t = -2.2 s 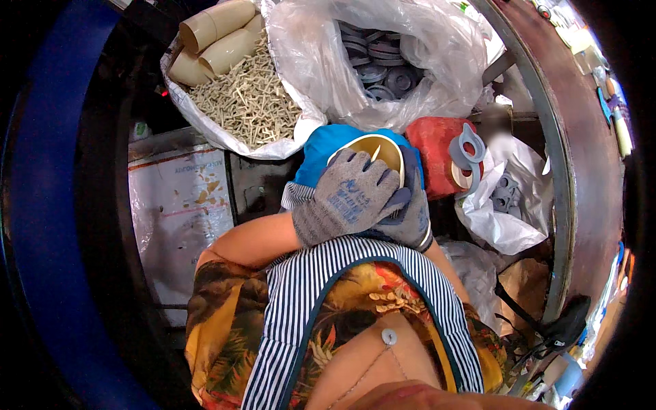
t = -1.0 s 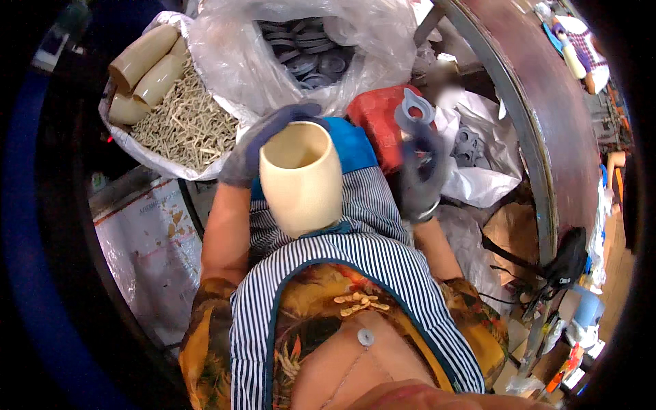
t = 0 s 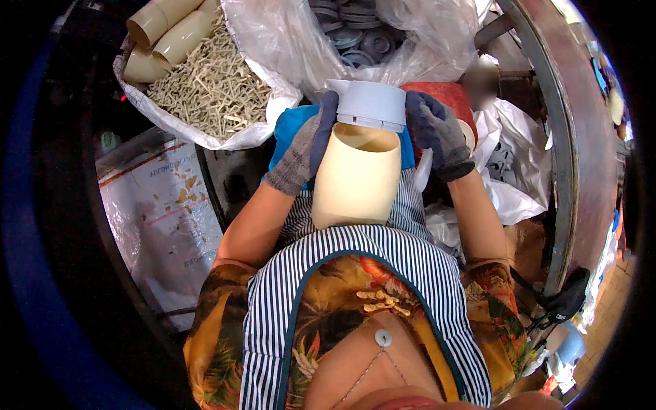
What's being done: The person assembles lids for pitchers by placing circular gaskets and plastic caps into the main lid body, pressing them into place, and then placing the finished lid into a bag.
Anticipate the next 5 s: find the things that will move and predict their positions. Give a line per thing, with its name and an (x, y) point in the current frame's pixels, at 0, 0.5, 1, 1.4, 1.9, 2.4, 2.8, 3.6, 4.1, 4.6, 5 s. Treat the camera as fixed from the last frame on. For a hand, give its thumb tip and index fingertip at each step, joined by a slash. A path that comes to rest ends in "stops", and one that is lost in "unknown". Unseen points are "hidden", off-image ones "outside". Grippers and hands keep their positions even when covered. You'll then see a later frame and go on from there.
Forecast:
cream plastic pitcher body: (357, 177) (356, 176) (357, 181) (358, 190) (363, 186) (456, 126) (447, 130) (431, 95) (225, 67) (235, 78) (272, 93)
gray pitcher top with spout and handle: (369, 105) (370, 104) (370, 115) (372, 121) (364, 120) (475, 92) (471, 96) (468, 85) (176, 113) (180, 116) (207, 133)
tan ring-shaped block: (464, 135) (464, 135) (464, 135) (464, 135) (469, 135) (506, 169) (505, 94) (479, 154) (457, 133) stops
large clear plastic bag of gray caps: (354, 43) (354, 43) (354, 43) (354, 43) (354, 43) (354, 43) (354, 43) (354, 43) (354, 43) (362, 27) (367, 22)
left hand: (331, 99)/(352, 102) (329, 104)/(347, 104) (365, 127)/(369, 99) (363, 123)/(368, 116) (353, 136)/(348, 103) (468, 126)/(468, 67) (464, 121)/(467, 64) (502, 98)/(500, 75) (160, 93)/(161, 78) (166, 93)/(175, 81) (193, 113)/(203, 101)
right hand: (415, 98)/(402, 102) (409, 97)/(401, 103) (407, 116)/(406, 102) (404, 125)/(405, 108) (434, 132)/(456, 112) (506, 167)/(524, 156) (523, 79)/(529, 66) (485, 149)/(493, 140) (392, 61)/(397, 41) (400, 9)/outside (457, 5)/(449, 1)

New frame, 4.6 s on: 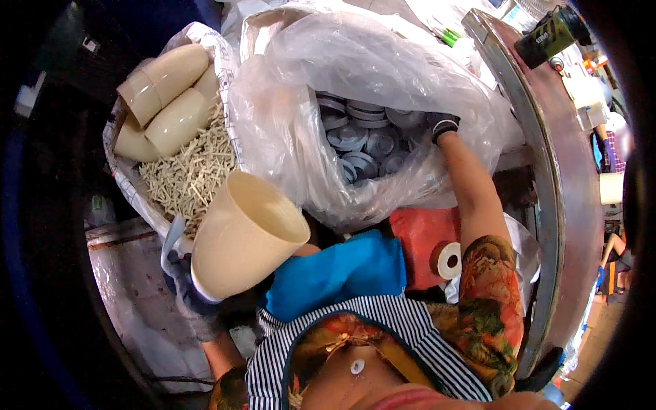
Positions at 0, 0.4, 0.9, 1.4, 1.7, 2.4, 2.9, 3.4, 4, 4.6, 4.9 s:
cream plastic pitcher body: (246, 236) (281, 262) (258, 242) (270, 273) (344, 323) (400, 360) (406, 363) (395, 362) (450, 409) hidden hidden
gray pitcher top with spout and handle: (195, 287) (218, 283) (211, 281) (207, 294) (239, 306) (295, 335) (299, 337) (297, 332) outside hidden hidden
round gray base cap: hidden hidden hidden (437, 215) (450, 250) (442, 316) (466, 323) (450, 347) hidden hidden hidden
large clear plastic bag of gray caps: (369, 128) (381, 144) stops
left hand: (172, 253)/(176, 224) (200, 259)/(208, 238) (192, 261)/(193, 245) (189, 276)/(191, 255) (215, 292)/(217, 261) (292, 311)/(300, 289) (300, 306)/(310, 282) (326, 298)/(326, 275) (413, 401)/(440, 395) (449, 343)/(481, 319) (337, 308)/(337, 278)
right hand: (412, 112)/(422, 93) (483, 139)/(474, 131) (386, 133)/(379, 109) (460, 208)/(465, 184) (464, 253)/(475, 235) (440, 328)/(458, 291) (453, 331)/(474, 303) (432, 357)/(456, 336) (467, 329)/(467, 306) (572, 295)/(583, 286) (447, 315)/(452, 310)

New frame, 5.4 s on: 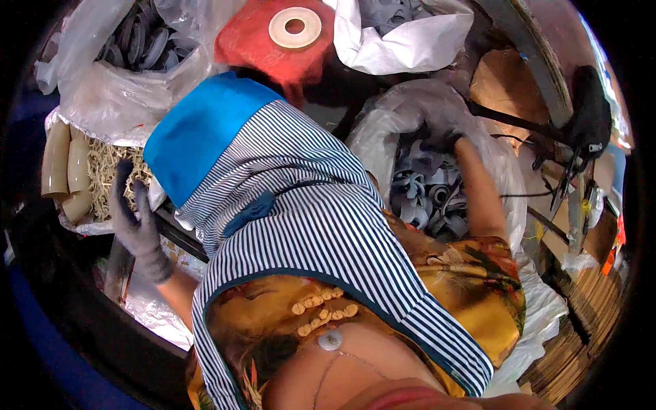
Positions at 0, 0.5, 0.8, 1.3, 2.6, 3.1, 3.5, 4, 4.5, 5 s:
cream plastic pitcher body: hidden (129, 318) (129, 318) (141, 261) (145, 299) (115, 292) (152, 215) (87, 239) (127, 258) (135, 219)
gray pitcher top with spout and handle: hidden (197, 57) (253, 22) (253, 22) (253, 22) (253, 22) (253, 22) (253, 22) (271, 8) (170, 101)
cream plastic sprue: hidden hidden hidden hidden (115, 268) (130, 194) hidden hidden hidden hidden
left hand: (139, 183)/(121, 165) (156, 69)/(184, 47) (147, 131)/(119, 135) (146, 239)/(136, 255) (164, 294)/(143, 285) (202, 233)/(161, 205) (232, 218)/(211, 200) (111, 187)/(107, 159) (175, 166)/(164, 132) (166, 132)/(152, 111)
right hand: (420, 149)/(422, 139) (288, 18)/outside (313, 17)/(314, 1) outside (229, 165)/(195, 144) (228, 227)/(162, 152) (244, 219)/(204, 132) (190, 185)/(164, 91) (287, 11)/outside (174, 68)/(185, 79)

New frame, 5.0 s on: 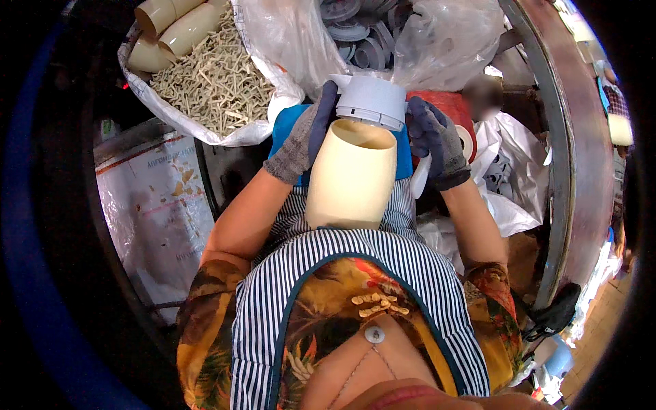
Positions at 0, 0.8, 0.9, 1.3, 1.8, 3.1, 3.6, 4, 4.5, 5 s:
cream plastic pitcher body: (352, 176) (351, 181) (352, 181) (346, 189) (449, 139) (450, 129) (247, 109) (267, 104) (302, 99) (299, 141)
gray pitcher top with spout and handle: (371, 102) (367, 115) (368, 115) (360, 125) (479, 104) hidden (199, 148) (213, 144) (247, 149) (222, 187)
tan ring-shaped block: (462, 142) (462, 142) (462, 142) (458, 138) (511, 170) (478, 162) (473, 157) (469, 153) (464, 148) (464, 148)
round gray base cap: hidden hidden hidden hidden hidden hidden hidden (411, 40) (411, 139) (412, 152)
round gray base cap: hidden hidden hidden hidden hidden hidden hidden (403, 39) (383, 126) (382, 139)
left hand: (345, 116)/(341, 86) (365, 132)/(366, 104) (367, 131)/(365, 106) (367, 127)/(354, 115) (469, 138)/(476, 78) (496, 129)/(488, 116) (173, 126)/(185, 118) (196, 122)/(198, 112) (254, 134)/(241, 113) (247, 175)/(230, 144)
right hand: (416, 101)/(407, 111) (403, 119)/(403, 109) (403, 119)/(403, 109) (441, 142)/(460, 123) (508, 169)/(525, 159) (471, 164)/(489, 155) (368, 38)/(375, 16) (398, 58)/(417, 33) (403, 167)/(418, 138) (413, 153)/(420, 116)

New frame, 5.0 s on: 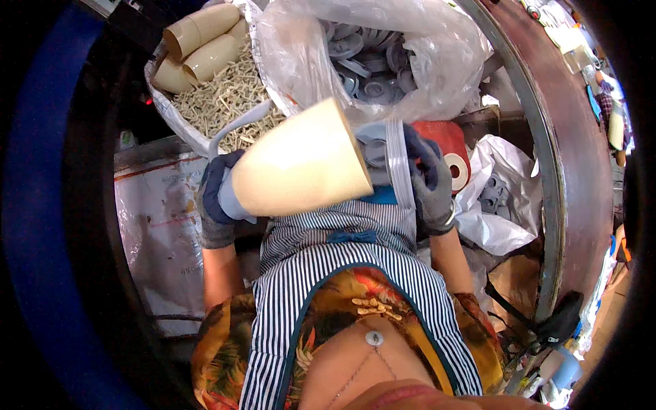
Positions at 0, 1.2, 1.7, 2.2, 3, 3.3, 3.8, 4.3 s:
cream plastic pitcher body: (302, 162) (323, 190) (476, 204) hidden hidden hidden (603, 136) (603, 136)
gray pitcher top with spout and handle: (232, 195) (245, 195) (533, 149) hidden hidden hidden hidden hidden
gray pitcher top with spout and handle: hidden hidden hidden hidden hidden (455, 273) (422, 145) (433, 131)
round gray base cap: (400, 164) (396, 192) hidden hidden hidden hidden hidden hidden
round gray base cap: (373, 154) (373, 154) (373, 154) (366, 63) (379, 67) (379, 67) hidden hidden
left hand: (255, 184)/(242, 157) (260, 153)/(280, 145) (443, 137)/(464, 65) (357, 77)/(359, 55) (359, 114)/(359, 103) (388, 139)/(396, 115) (427, 143)/(416, 133) (289, 124)/(286, 109)
right hand: (401, 165)/(405, 132) (386, 194)/(394, 156) (551, 253)/(559, 211) (577, 220)/(588, 219) (414, 273)/(419, 281) (475, 266)/(468, 259) (444, 185)/(449, 168) (439, 156)/(459, 147)

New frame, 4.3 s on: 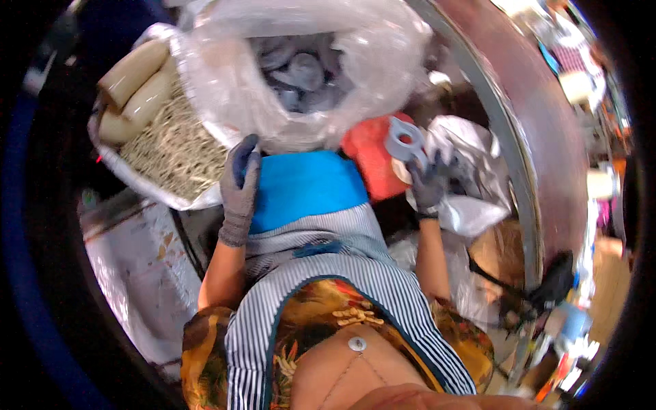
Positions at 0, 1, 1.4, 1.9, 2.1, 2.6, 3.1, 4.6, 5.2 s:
cream plastic pitcher body: hidden hidden (110, 238) (164, 200) (153, 207) (219, 239) (332, 228) (301, 211) (331, 219)
gray pitcher top with spout and handle: (405, 140) (425, 155) (425, 155) (425, 155) (425, 155) (425, 155) (425, 155) (425, 155) (362, 144)
cream plastic sprue: hidden hidden hidden hidden hidden (237, 211) (331, 221) hidden hidden
left hand: (255, 158)/(250, 142) (174, 241)/(178, 237) (151, 246)/(143, 271) (149, 194)/(144, 218) (149, 196)/(130, 215) (255, 270)/(210, 226) (316, 289)/(333, 241) (244, 158)/(291, 136) (320, 175)/(324, 151)
right hand: (413, 166)/(433, 155) (323, 161)/(321, 137) (327, 158)/(325, 136) (325, 157)/(324, 136) (319, 160)/(315, 139) (270, 275)/(259, 176) (332, 262)/(362, 176) (406, 198)/(414, 172) (406, 149)/(393, 147)

